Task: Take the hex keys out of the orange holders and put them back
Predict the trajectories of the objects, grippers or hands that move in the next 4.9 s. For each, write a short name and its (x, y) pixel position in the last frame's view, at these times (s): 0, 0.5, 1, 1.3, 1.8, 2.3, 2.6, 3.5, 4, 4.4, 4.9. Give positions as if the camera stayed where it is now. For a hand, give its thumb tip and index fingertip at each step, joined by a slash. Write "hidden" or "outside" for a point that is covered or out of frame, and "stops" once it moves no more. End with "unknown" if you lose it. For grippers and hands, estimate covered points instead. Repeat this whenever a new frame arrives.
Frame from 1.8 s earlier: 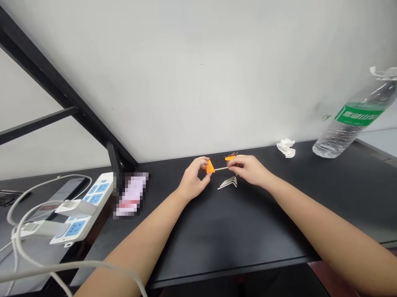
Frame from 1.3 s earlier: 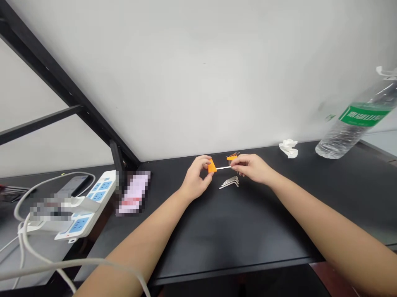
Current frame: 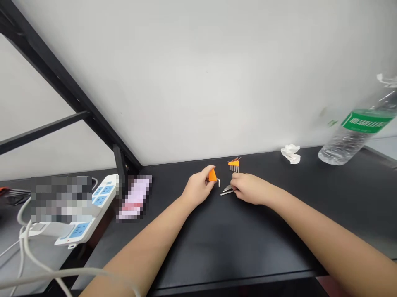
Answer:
orange hex key holder: (213, 176) (213, 175) (220, 181) (218, 179) (214, 177) (215, 177) (217, 178) stops
large silver hex key: (217, 181) (218, 180) (225, 186) hidden hidden hidden hidden hidden hidden hidden hidden
silver hex key: (228, 192) (226, 177) (231, 183) (225, 180) hidden hidden hidden hidden hidden hidden hidden
medium silver hex key: hidden hidden hidden hidden (229, 188) (230, 190) (229, 179) (227, 181) (223, 180) hidden hidden
left hand: (212, 181)/(216, 168) (213, 181)/(216, 168) (220, 185)/(224, 173) (219, 183)/(220, 172) (214, 183)/(217, 170) (213, 182)/(218, 169) (215, 183)/(220, 171) (218, 187)/(224, 176) (219, 185)/(221, 174) stops
right hand: (238, 190)/(239, 194) (236, 179)/(233, 181) (227, 179)/(231, 183) (224, 174)/(227, 178) (235, 187)/(235, 191) (237, 189)/(238, 192) (236, 182)/(236, 185) (231, 181)/(233, 186) (220, 178)/(228, 184) (238, 187)/(240, 188) (237, 187)/(236, 186)

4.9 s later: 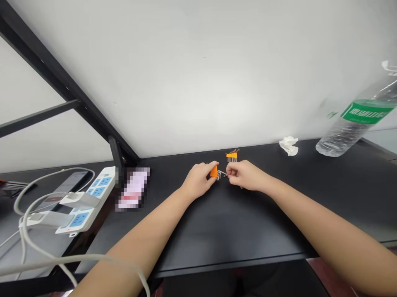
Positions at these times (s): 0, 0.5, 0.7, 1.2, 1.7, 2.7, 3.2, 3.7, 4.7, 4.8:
medium silver hex key: (224, 173) (223, 175) (223, 171) (224, 174) (223, 170) (221, 171) (217, 169) hidden hidden hidden
small silver hex key: hidden hidden hidden hidden hidden hidden hidden (228, 176) (224, 170) (222, 169)
right hand: (233, 178)/(232, 178) (230, 177)/(229, 178) (231, 175)/(231, 176) (230, 176)/(229, 177) (231, 173)/(230, 174) (217, 170)/(224, 173) (218, 174)/(216, 174) (236, 174)/(236, 178) (224, 170)/(228, 172) (220, 167)/(225, 170)

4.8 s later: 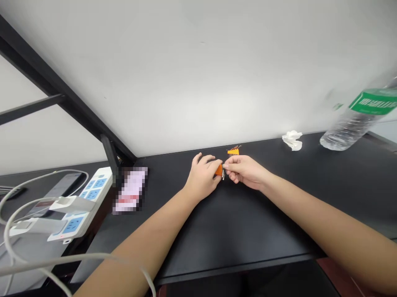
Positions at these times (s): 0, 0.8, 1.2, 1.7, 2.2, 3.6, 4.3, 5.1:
orange hex key holder: (219, 170) (217, 168) (216, 167) (216, 167) (214, 166) (222, 166) (215, 160) (193, 155)
thin silver hex key: hidden (229, 171) (230, 171) (231, 167) (232, 169) (231, 161) (220, 157) (198, 151)
left hand: (218, 173)/(223, 164) (217, 174)/(222, 163) (215, 173)/(221, 160) (215, 174)/(218, 155) (213, 173)/(214, 156) (221, 170)/(224, 162) (214, 165)/(217, 156) (196, 164)/(195, 152)
right hand: (222, 165)/(228, 168) (229, 163)/(233, 170) (237, 170)/(238, 175) (239, 169)/(239, 173) (239, 170)/(240, 173) (237, 164)/(238, 165) (238, 171)/(239, 172) (245, 177)/(244, 177)

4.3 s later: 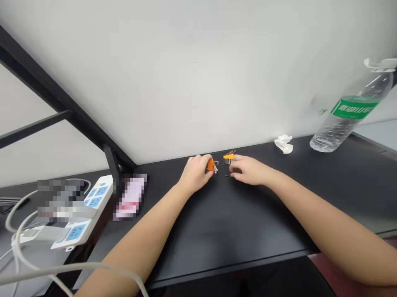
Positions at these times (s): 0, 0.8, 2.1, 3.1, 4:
orange hex key holder: (211, 165) (191, 160) (212, 179) stops
thin silver hex key: (216, 162) (195, 157) hidden hidden hidden
tiny silver hex key: (229, 176) (232, 178) (220, 175) stops
left hand: (211, 170)/(213, 162) (193, 169)/(192, 158) (211, 186)/(214, 175) (213, 187)/(214, 177) (214, 188)/(216, 178)
right hand: (233, 175)/(234, 175) (240, 180)/(239, 180) (229, 178)/(228, 181) (231, 178)/(229, 181) (230, 177)/(231, 183)

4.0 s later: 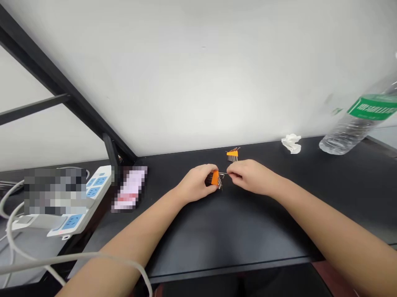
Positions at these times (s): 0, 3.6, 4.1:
orange hex key holder: (215, 178) (198, 159) (198, 159)
orange hex key holder: (233, 153) (233, 165) (229, 170)
bunch of silver hex keys: (233, 158) (236, 171) (232, 177)
right hand: (233, 175)/(234, 181) (238, 162)/(236, 152) (229, 166)/(231, 162)

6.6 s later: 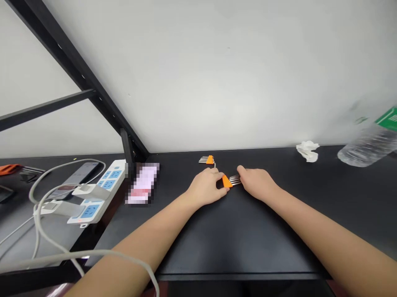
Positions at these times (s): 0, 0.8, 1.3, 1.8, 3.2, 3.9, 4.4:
orange hex key holder: (226, 181) (224, 182) (224, 175) (222, 172) (227, 178) (225, 176) (221, 172)
large silver hex key: hidden (243, 187) (243, 183) (241, 171) (226, 185) (229, 181) (224, 176)
left hand: (228, 188)/(225, 183) (226, 188)/(225, 177) (224, 182)/(225, 170) (224, 178)/(223, 165) (229, 184)/(228, 171) (224, 181)/(230, 167) (219, 177)/(225, 165)
right hand: (245, 177)/(243, 178) (254, 184)/(256, 186) (255, 182)/(258, 180) (251, 169)/(254, 168) (233, 182)/(233, 181) (233, 181)/(232, 181) (249, 187)/(248, 188)

